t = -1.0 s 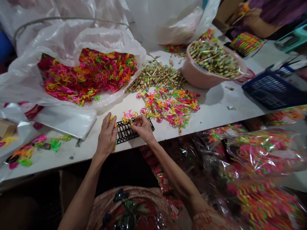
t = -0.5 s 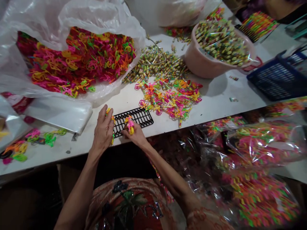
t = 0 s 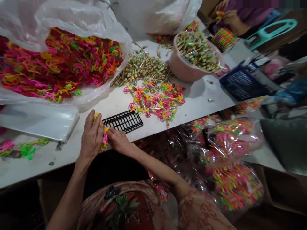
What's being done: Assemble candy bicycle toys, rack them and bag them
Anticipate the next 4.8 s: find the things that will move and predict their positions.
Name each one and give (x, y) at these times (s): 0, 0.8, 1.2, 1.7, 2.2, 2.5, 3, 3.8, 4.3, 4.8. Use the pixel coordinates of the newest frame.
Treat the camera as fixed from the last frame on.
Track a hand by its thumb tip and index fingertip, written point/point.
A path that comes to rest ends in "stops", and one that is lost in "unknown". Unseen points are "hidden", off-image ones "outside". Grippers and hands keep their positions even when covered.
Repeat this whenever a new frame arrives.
candy bicycle toy: (134, 107) (120, 112) (106, 116) (103, 127) hidden hidden hidden hidden hidden hidden
candy bicycle toy: hidden hidden hidden hidden (132, 107) (124, 113) (129, 114) (110, 131) (113, 126) (117, 137)
left hand: (104, 126)/(103, 114) (100, 128)/(100, 116) (98, 128)/(99, 115) (102, 128)/(101, 116) (104, 127)/(108, 121) (103, 126)/(107, 123) (103, 126)/(106, 122) (101, 127)/(106, 121) (106, 128)/(105, 118) (102, 127)/(108, 116)
right hand: (109, 138)/(105, 138) (124, 115)/(123, 112) (103, 122)/(104, 122) (111, 122)/(105, 117) (136, 110)/(136, 110) (130, 120)/(129, 119) (129, 121)/(129, 120) (108, 136)/(112, 138) (112, 132)/(115, 133) (108, 141)/(114, 138)

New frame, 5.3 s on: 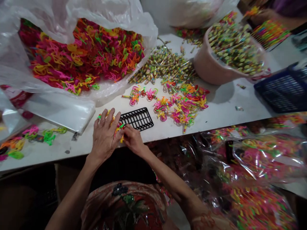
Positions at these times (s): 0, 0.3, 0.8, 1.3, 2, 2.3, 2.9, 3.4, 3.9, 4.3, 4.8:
candy bicycle toy: (133, 98) (133, 98) (133, 101) (135, 108) (131, 105) (132, 113) (119, 117) hidden hidden hidden hidden
candy bicycle toy: (138, 91) (138, 91) (138, 91) (138, 91) (138, 91) (138, 91) (138, 91) (137, 113) (125, 133) (124, 134) (119, 137)
left hand: (123, 128)/(122, 113) (120, 129)/(124, 118) (109, 123)/(116, 112) (123, 125)/(123, 112) (115, 123)/(118, 112) (116, 123)/(118, 111) (119, 123)/(122, 112) (118, 122)/(120, 111) (121, 121)/(120, 111) (126, 125)/(121, 110) (121, 126)/(121, 110)
right hand: (121, 134)/(120, 136) (122, 135)/(121, 136) (133, 107)/(128, 109) (119, 137)/(116, 136) (131, 114)/(132, 112) (120, 118)/(123, 118) (126, 114)/(124, 111) (129, 120)/(130, 119) (124, 136)/(122, 138) (123, 136)/(121, 135) (172, 110)/(170, 108)

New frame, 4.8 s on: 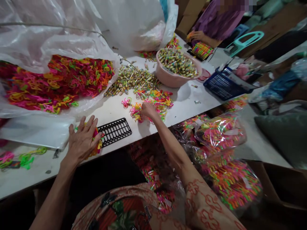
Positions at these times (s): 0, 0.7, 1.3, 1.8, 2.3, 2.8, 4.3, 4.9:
candy bicycle toy: (137, 109) (110, 119) (102, 131) hidden hidden hidden hidden hidden
candy bicycle toy: hidden (137, 115) (137, 115) (129, 116) (121, 127) (108, 132) hidden hidden
candy bicycle toy: hidden (135, 109) (135, 109) (135, 109) (135, 109) (135, 109) (105, 126) hidden
left hand: (99, 131)/(99, 118) (99, 130)/(98, 117) (99, 131)/(102, 120) (104, 131)/(108, 122) (103, 130)/(104, 133) (107, 132)/(110, 124) (104, 128)/(105, 114) (107, 130)/(109, 126)
right hand: (144, 112)/(143, 111) (105, 125)/(108, 123) (103, 130)/(101, 128) (133, 120)/(130, 121) (114, 133)/(114, 132) (109, 139)/(105, 138) (103, 124)/(102, 124) (126, 113)/(126, 112)

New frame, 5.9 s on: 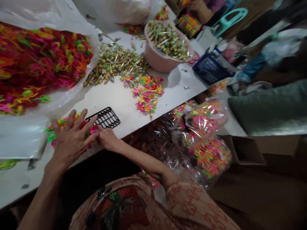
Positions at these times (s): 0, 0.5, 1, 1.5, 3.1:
candy bicycle toy: (150, 111) (156, 112) (130, 117) (117, 115) (98, 133)
right hand: (96, 137)/(94, 137) (149, 114)/(150, 113) (127, 123)/(127, 123) (110, 119)/(110, 121) (105, 128)/(108, 129)

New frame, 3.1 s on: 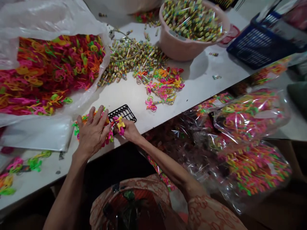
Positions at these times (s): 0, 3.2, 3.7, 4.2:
candy bicycle toy: (119, 126) (111, 138) hidden hidden
pink candy bicycle toy: (151, 104) (140, 134) (245, 173) (195, 148)
left hand: (110, 123)/(109, 109) (108, 134)/(113, 122) unknown
right hand: (116, 128)/(119, 129) (136, 140)/(139, 136) (216, 161)/(219, 166) (175, 152)/(179, 150)

